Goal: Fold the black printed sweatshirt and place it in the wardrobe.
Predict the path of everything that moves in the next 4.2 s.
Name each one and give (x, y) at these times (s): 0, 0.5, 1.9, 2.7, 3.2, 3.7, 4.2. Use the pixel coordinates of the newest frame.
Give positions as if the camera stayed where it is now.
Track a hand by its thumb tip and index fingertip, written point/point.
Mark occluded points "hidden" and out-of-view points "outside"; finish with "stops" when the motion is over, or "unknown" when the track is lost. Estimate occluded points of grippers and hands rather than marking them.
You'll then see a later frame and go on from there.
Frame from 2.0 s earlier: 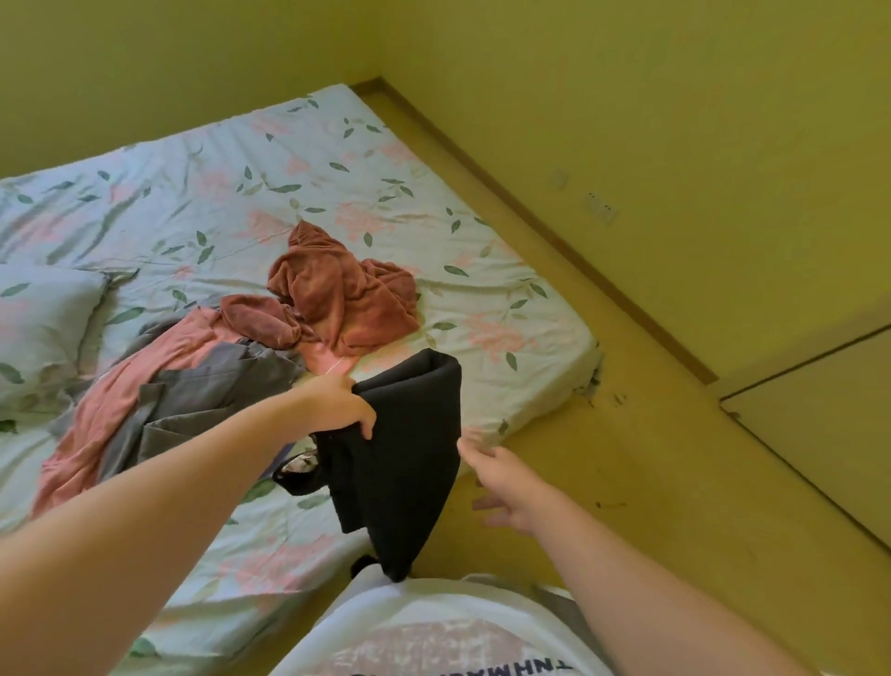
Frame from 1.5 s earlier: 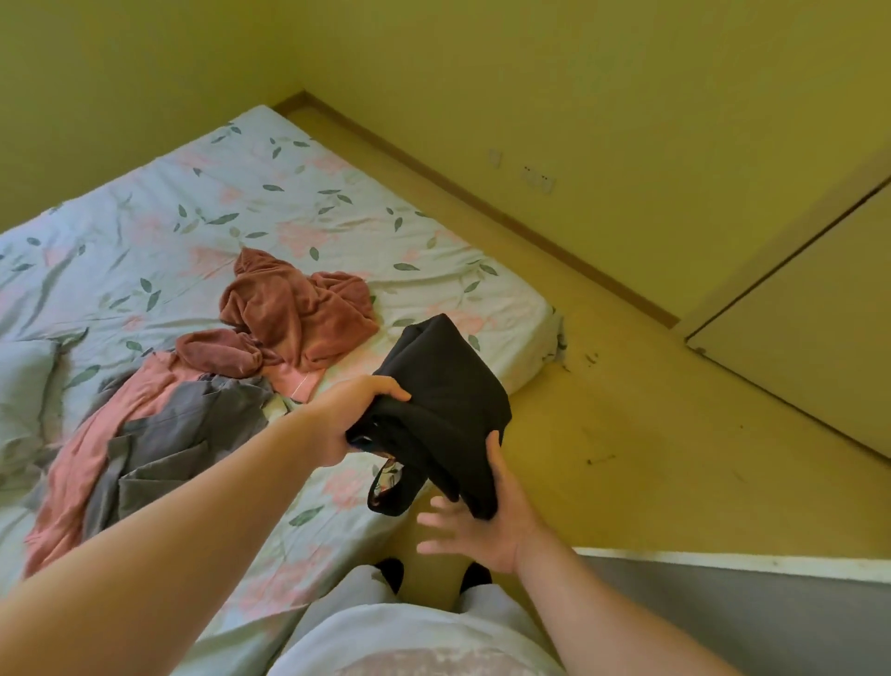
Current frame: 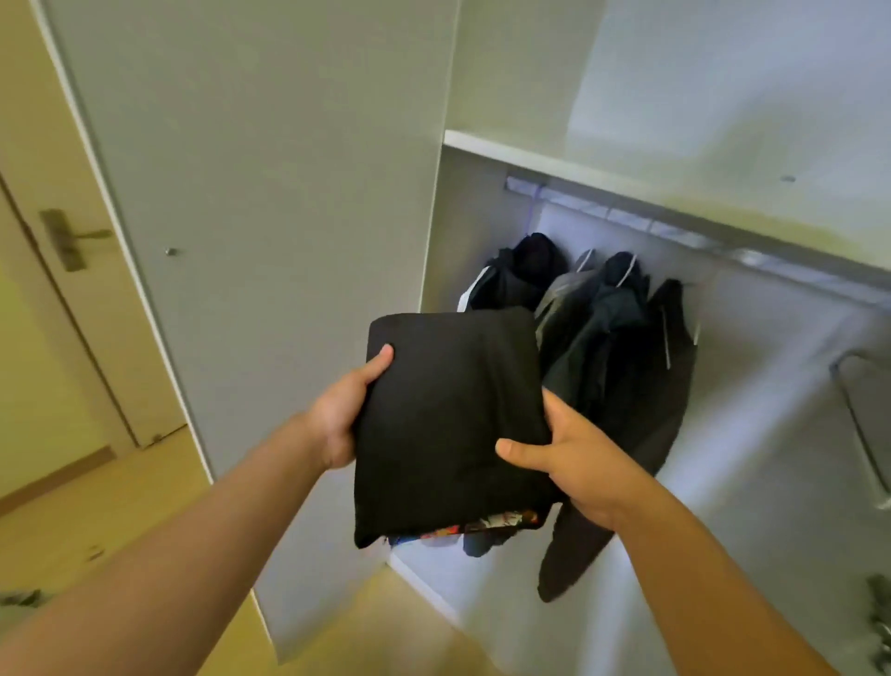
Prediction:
black printed sweatshirt: (450, 425) (646, 105) (679, 149) (673, 177) (674, 165) (626, 137) (593, 115)
left hand: (395, 347)/(415, 378) (563, 29)/(580, 59) (602, 118)/(658, 91) (674, 115)/(655, 143) (630, 112)/(622, 130) (613, 99)/(610, 102) (569, 108)/(572, 96)
right hand: (491, 440)/(499, 382) (774, 94)/(816, 30) (741, 105)/(785, 116) (712, 113)/(706, 144) (759, 110)/(765, 124) (670, 102)/(676, 113) (605, 113)/(630, 97)

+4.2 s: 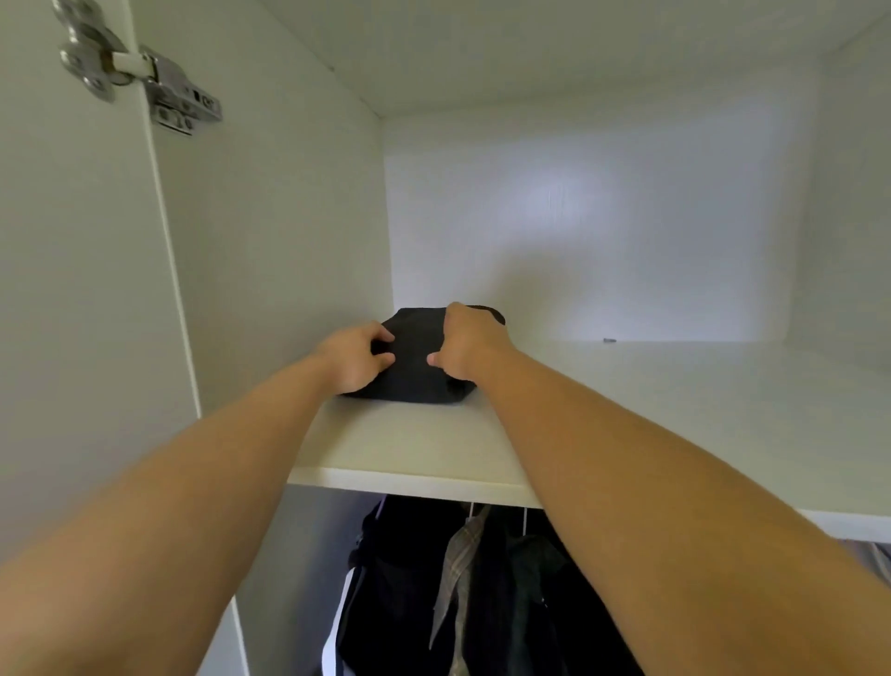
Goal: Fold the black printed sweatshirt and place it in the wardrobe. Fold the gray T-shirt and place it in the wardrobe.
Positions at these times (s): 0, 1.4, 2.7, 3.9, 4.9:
black printed sweatshirt: (418, 355) (390, 343) hidden hidden hidden
left hand: (388, 354)/(387, 337) (323, 356)/(339, 343) unknown
right hand: (431, 356)/(450, 331) (417, 329)/(418, 338) unknown

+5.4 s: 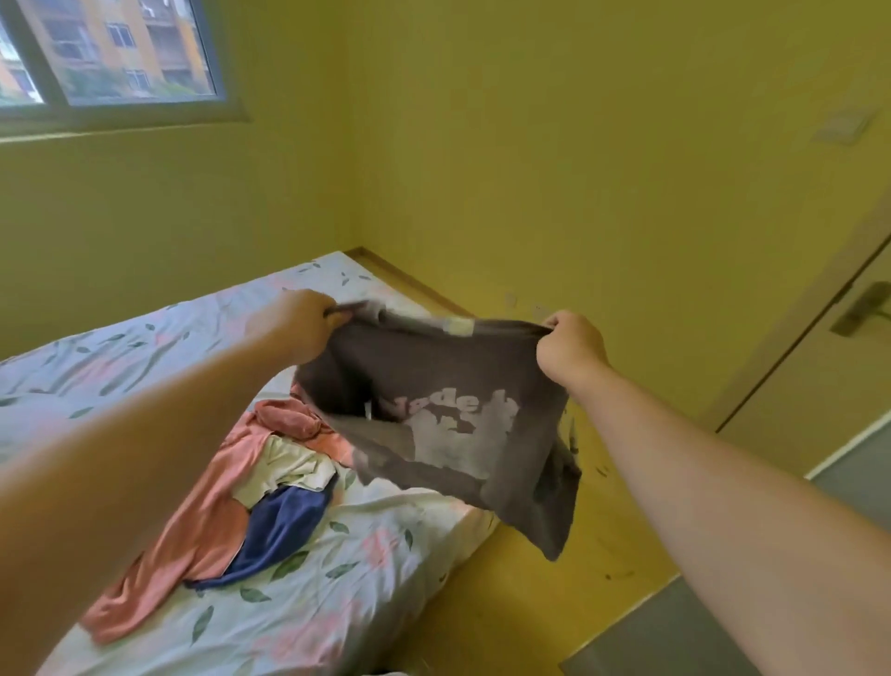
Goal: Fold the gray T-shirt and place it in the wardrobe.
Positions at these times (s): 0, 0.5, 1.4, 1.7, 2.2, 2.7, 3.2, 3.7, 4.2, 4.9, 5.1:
gray printed T-shirt: (445, 415) (436, 390) (385, 401) (381, 411) (429, 397) (431, 419) (424, 424) (426, 411) (434, 400) (434, 400) (424, 416)
left hand: (345, 303)/(326, 326) (339, 280)/(341, 295) (284, 392)/(288, 383) (272, 381)/(283, 392) (363, 377)/(350, 364) (359, 371)/(358, 372) (407, 386)/(407, 362) (483, 395)/(472, 394) (504, 379)/(505, 387) (474, 393)/(479, 399) (451, 409)/(457, 416)
right hand: (555, 346)/(538, 335) (551, 337)/(539, 338) (523, 361)/(515, 375) (489, 373)/(503, 389) (496, 343)/(491, 338) (481, 360)/(483, 358) (463, 377)/(477, 381) (492, 369)/(493, 373) (504, 377)/(509, 380) (479, 357)/(481, 356) (443, 377)/(444, 381)

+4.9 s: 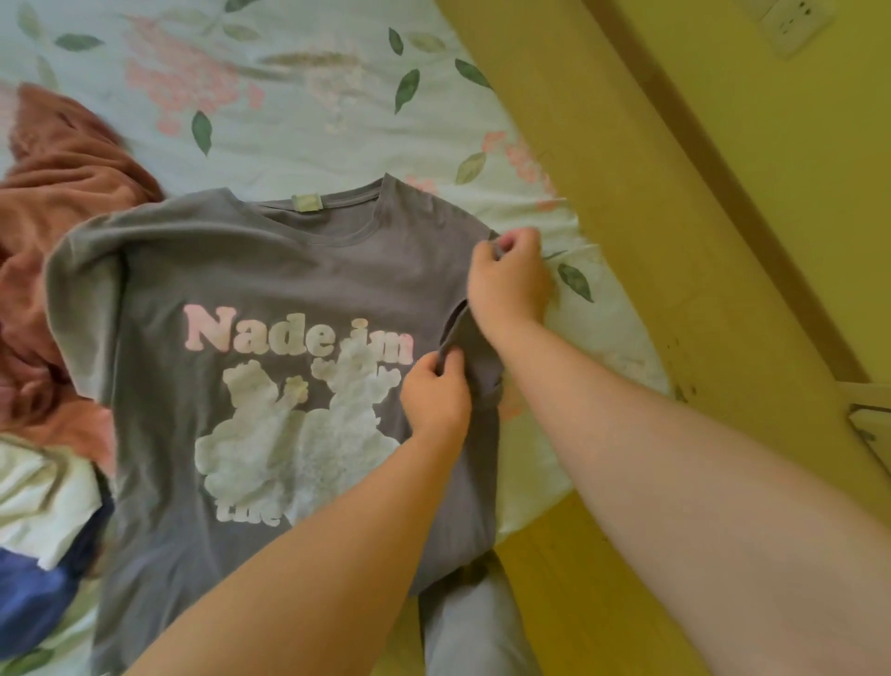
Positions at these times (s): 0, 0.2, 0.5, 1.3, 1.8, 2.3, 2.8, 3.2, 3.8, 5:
gray printed T-shirt: (299, 425) (292, 426) (286, 429) (284, 422) (294, 421) (301, 419) (346, 433) (328, 423) (292, 422) (225, 495)
left hand: (451, 353)/(458, 379) (388, 370)/(399, 392) (394, 377)/(392, 394) (378, 356)/(359, 359) (467, 385)/(479, 403) (510, 391)/(517, 396) (370, 278)/(345, 272) (328, 292)/(318, 297) (398, 367)/(373, 371) (10, 290)/(59, 296)
right hand: (494, 248)/(498, 249) (376, 288)/(386, 286) (406, 283)/(396, 273) (460, 225)/(448, 230) (477, 233)/(467, 232) (461, 227)/(476, 228) (461, 229)/(471, 228) (460, 225)/(472, 219) (476, 420)/(492, 378) (13, 390)/(90, 313)

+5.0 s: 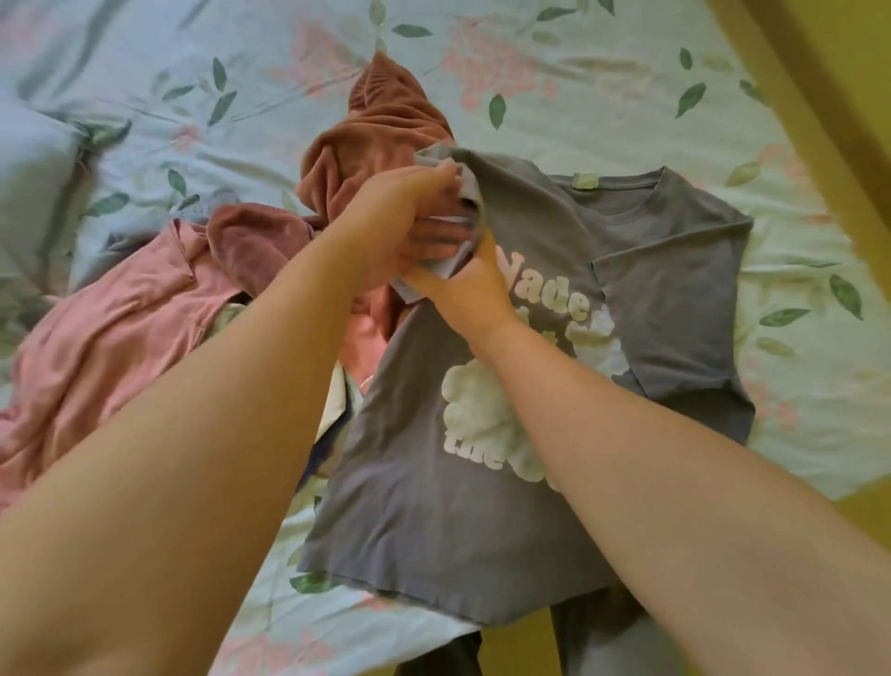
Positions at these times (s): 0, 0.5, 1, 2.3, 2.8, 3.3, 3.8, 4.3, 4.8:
gray printed T-shirt: (536, 404) (542, 393) (540, 390) (551, 374) (550, 374) (567, 349) (593, 301) (572, 392) (546, 415)
left hand: (454, 176)/(462, 194) (442, 325)/(403, 290) (414, 293)/(412, 290) (475, 131)/(474, 133) (471, 133)/(467, 138) (492, 158)/(483, 141) (507, 58)/(486, 64) (411, 369)/(416, 357) (398, 440)/(404, 428)
right hand: (397, 266)/(449, 222) (556, 209)/(537, 225) (564, 286)/(548, 289) (569, 227)/(571, 204) (709, 239)/(728, 210) (755, 209)/(761, 182) (824, 127)/(820, 118) (731, 460)/(725, 447) (709, 531)/(695, 522)

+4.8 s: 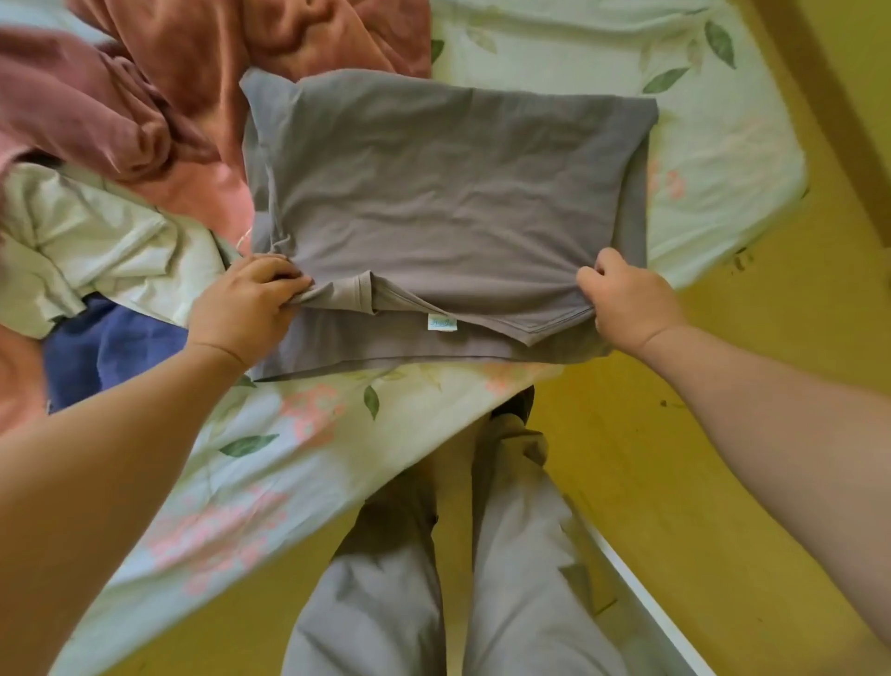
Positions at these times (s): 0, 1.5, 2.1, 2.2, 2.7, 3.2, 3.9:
gray printed T-shirt: (445, 223) (453, 230) (452, 230) (449, 229) (452, 207) (454, 212) (464, 207)
left hand: (296, 292)/(299, 277) (266, 42)/(237, 88) (258, 53)/(250, 75) (254, 52)/(243, 68) (263, 43)/(245, 40) (270, 50)/(247, 66) (243, 40)/(247, 42)
right hand: (615, 300)/(602, 294) (637, 93)/(640, 114) (624, 108)/(623, 118) (627, 104)/(626, 114) (637, 80)/(630, 117) (629, 102)/(634, 120) (372, 291)/(364, 337)

